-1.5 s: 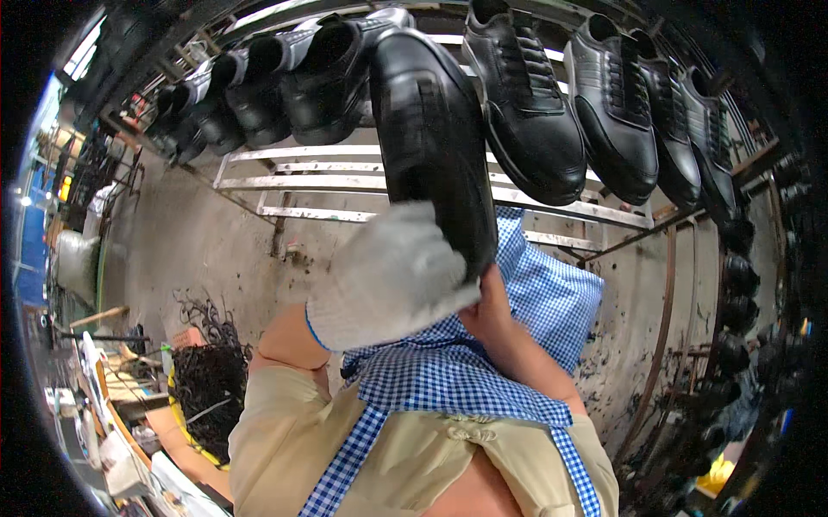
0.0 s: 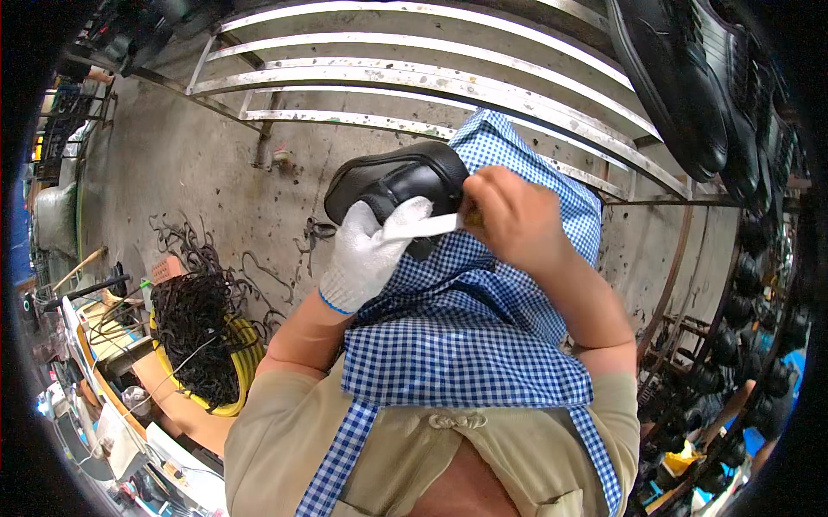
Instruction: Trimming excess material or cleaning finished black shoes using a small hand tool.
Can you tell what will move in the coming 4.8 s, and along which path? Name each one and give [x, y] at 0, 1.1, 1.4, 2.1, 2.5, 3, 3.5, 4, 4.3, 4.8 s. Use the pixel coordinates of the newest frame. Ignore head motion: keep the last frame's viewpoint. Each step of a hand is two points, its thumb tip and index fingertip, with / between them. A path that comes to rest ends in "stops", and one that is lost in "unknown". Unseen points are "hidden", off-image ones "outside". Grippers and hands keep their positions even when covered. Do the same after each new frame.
small trimming knife: [446, 224] [448, 249] [457, 220] [481, 171] [496, 177] [513, 186] [529, 194] [473, 214] [467, 227] [491, 222]
black leather shoe: [399, 191] [401, 206] [404, 208] [367, 197] [351, 204] [411, 191] [389, 237] [409, 259] [411, 262] [411, 265]
left hand: [421, 210]/[424, 188] [418, 218]/[429, 202] [405, 225]/[413, 210] [400, 225]/[404, 206] [424, 260]/[431, 230] [312, 188]/[298, 150] [415, 215]/[394, 135] [434, 234]/[425, 161] [430, 233]/[423, 170] [429, 226]/[420, 178]
right hand: [471, 210]/[468, 185] [466, 236]/[474, 217] [478, 196]/[484, 176] [457, 192]/[450, 187] [441, 216]/[414, 197] [479, 228]/[449, 226] [501, 207]/[493, 201] [508, 245]/[486, 213] [513, 253]/[482, 226] [523, 254]/[503, 228]

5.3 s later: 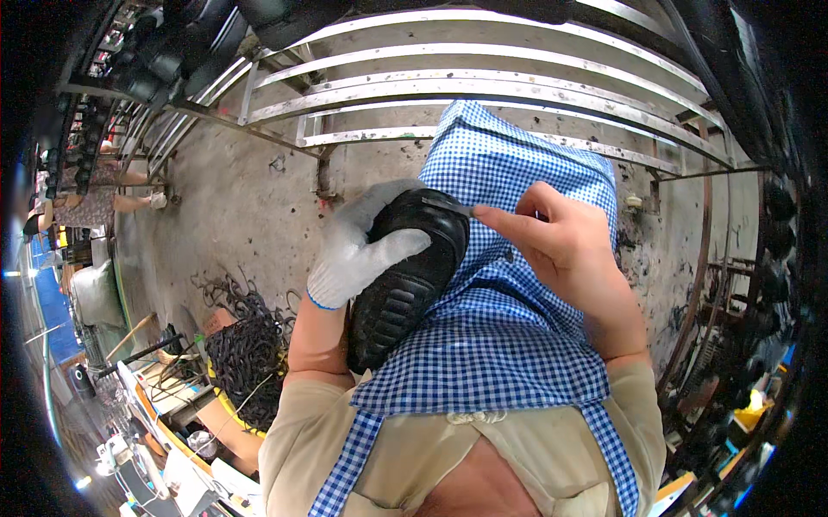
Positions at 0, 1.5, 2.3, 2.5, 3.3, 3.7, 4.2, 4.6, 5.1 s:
small trimming knife: [468, 211] hidden [649, 139] [643, 97] hidden hidden [585, 274] [610, 219] hidden
black leather shoe: [409, 275] [598, 211] outside outside [644, 37] stops
black leather shoe: [286, 16] [286, 16] [286, 16] outside [522, 191] [512, 207] [484, 210] [509, 195] [498, 201]
left hand: [422, 239]/[412, 192] [352, 107]/[335, 96] [474, 166]/[463, 120] [550, 32]/outside [501, 173]/[451, 106] [521, 177]/[490, 120] [377, 129]/[408, 110] [401, 168]/[422, 167] [367, 167]/[393, 166]
right hand: [517, 230]/[488, 212] [678, 285]/[668, 257] [609, 99]/[693, 88] [619, 79]/[664, 64] [569, 226]/[527, 219] [540, 245]/[521, 239] [549, 306]/[572, 240] [557, 263]/[596, 190] [584, 248]/[588, 193]

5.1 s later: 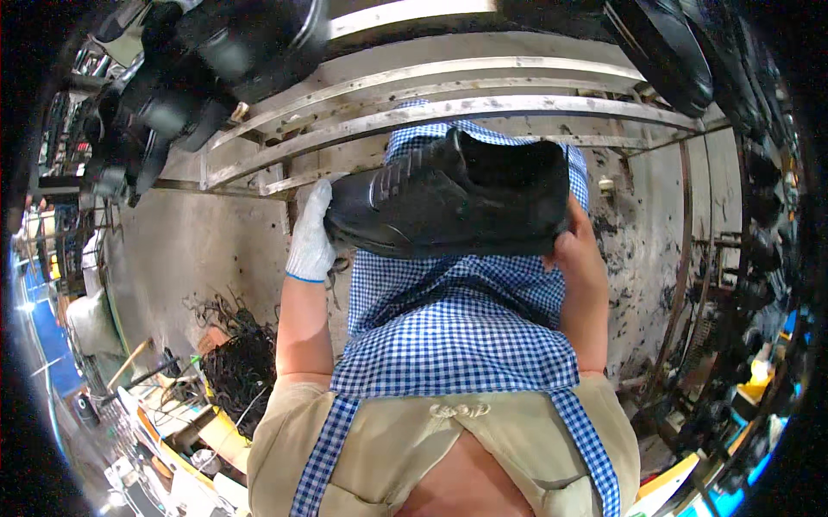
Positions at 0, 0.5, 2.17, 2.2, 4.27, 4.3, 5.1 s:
small trimming knife: hidden hidden hidden hidden [363, 229] [363, 229] [377, 209]
black leather shoe: [450, 200] [410, 209] outside outside outside stops
black leather shoe: [259, 45] [259, 45] [253, 12] [247, 28] [338, 215] [338, 215] [337, 206]
left hand: [321, 182]/[348, 178] [384, 219]/[378, 183] [290, 51]/[259, 60] [294, 85]/[259, 93] [348, 218]/[353, 197] [349, 218]/[354, 197] [361, 210]/[358, 194]
right hand: [542, 237]/[543, 180] [429, 263]/[445, 166] [431, 85]/[551, 17] [426, 78]/[534, 12] [375, 211]/[369, 200] [376, 210]/[369, 199] [393, 196]/[377, 180]

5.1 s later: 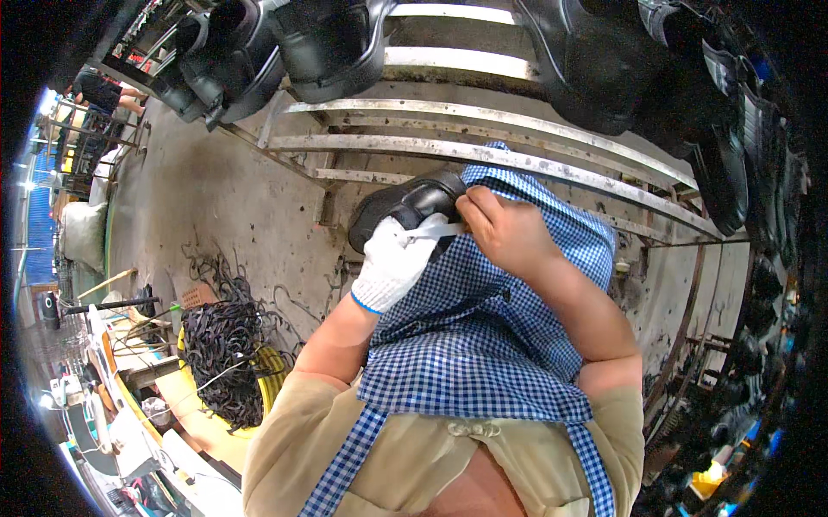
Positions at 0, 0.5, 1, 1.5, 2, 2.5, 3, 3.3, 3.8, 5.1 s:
small trimming knife: [453, 230] [469, 216] [499, 200] [479, 223] [493, 217] [508, 212] [522, 206] [482, 218] [436, 223] [479, 232]
black leather shoe: [408, 213] [407, 215] [382, 196] [391, 222] [414, 227] [426, 218] [372, 242] [390, 263] [401, 281] [409, 283]
left hand: [436, 226]/[436, 210] [433, 221]/[432, 208] [351, 187]/[370, 178] [452, 275]/[459, 246] [439, 312]/[445, 287] [328, 183]/[324, 162] [370, 215]/[339, 161] [398, 233]/[381, 174] [421, 260]/[410, 196] [425, 262]/[420, 202]
right hand: [470, 224]/[464, 205] [458, 222]/[460, 213] [481, 213]/[472, 213] [466, 235]/[464, 229] [478, 255]/[469, 248] [496, 267]/[472, 255] [499, 228]/[494, 230] [470, 234]/[459, 206] [484, 250]/[444, 229] [528, 254]/[494, 236]

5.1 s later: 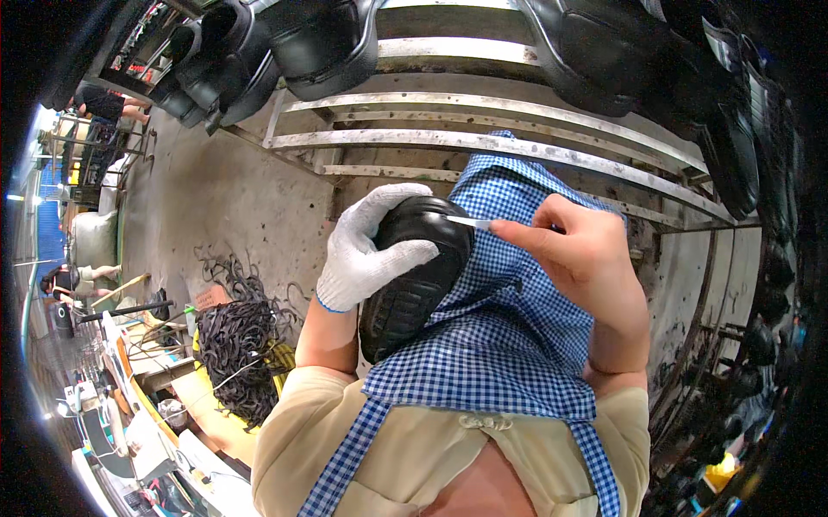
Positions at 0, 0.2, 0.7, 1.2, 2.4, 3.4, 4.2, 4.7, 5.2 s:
small trimming knife: [483, 224] [493, 226] [484, 223] [524, 232] hidden [435, 313] [449, 239] [511, 162] [438, 258]
black leather shoe: [414, 278] [415, 278] [417, 276] [393, 252] [467, 241] [457, 53] stops
black leather shoe: [323, 45] [323, 45] [323, 45] [323, 45] [323, 45] [285, 248] [402, 235] [408, 237] [386, 231]
left hand: [430, 256]/[423, 195] [434, 256]/[428, 195] [437, 250]/[430, 196] [358, 213]/[362, 171] [310, 218]/[324, 161] [279, 363]/[253, 334] [403, 244]/[415, 221] [408, 243]/[419, 224] [421, 252]/[417, 225]
right hand: [535, 245]/[498, 228] [539, 243]/[504, 228] [536, 243]/[496, 225] [514, 259]/[507, 208] [570, 285]/[556, 246] [409, 330]/[394, 239] [452, 247]/[437, 214] [466, 203]/[466, 197] [461, 243]/[439, 226]

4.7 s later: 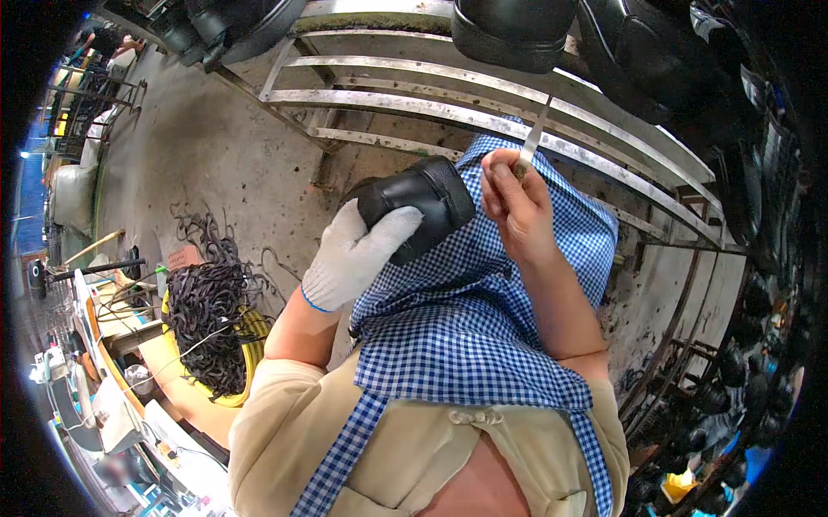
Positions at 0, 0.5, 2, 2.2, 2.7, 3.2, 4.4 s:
small trimming knife: [529, 147] [442, 235] hidden hidden [553, 222] [494, 267] hidden
black leather shoe: [411, 209] [389, 200] [404, 186] [421, 193] [397, 220] [410, 266] [364, 163]
left hand: [413, 216]/[425, 197] [425, 227]/[424, 198] [431, 296]/[441, 271] [334, 177]/[313, 139] [414, 208]/[402, 125] [472, 256]/[488, 189] [276, 78]/[280, 44]
right hand: [477, 181]/[477, 176] [467, 223]/[449, 202] [483, 216]/[456, 201] [510, 233]/[471, 215] [518, 223]/[516, 204] [528, 247]/[527, 240] [452, 259]/[415, 243]

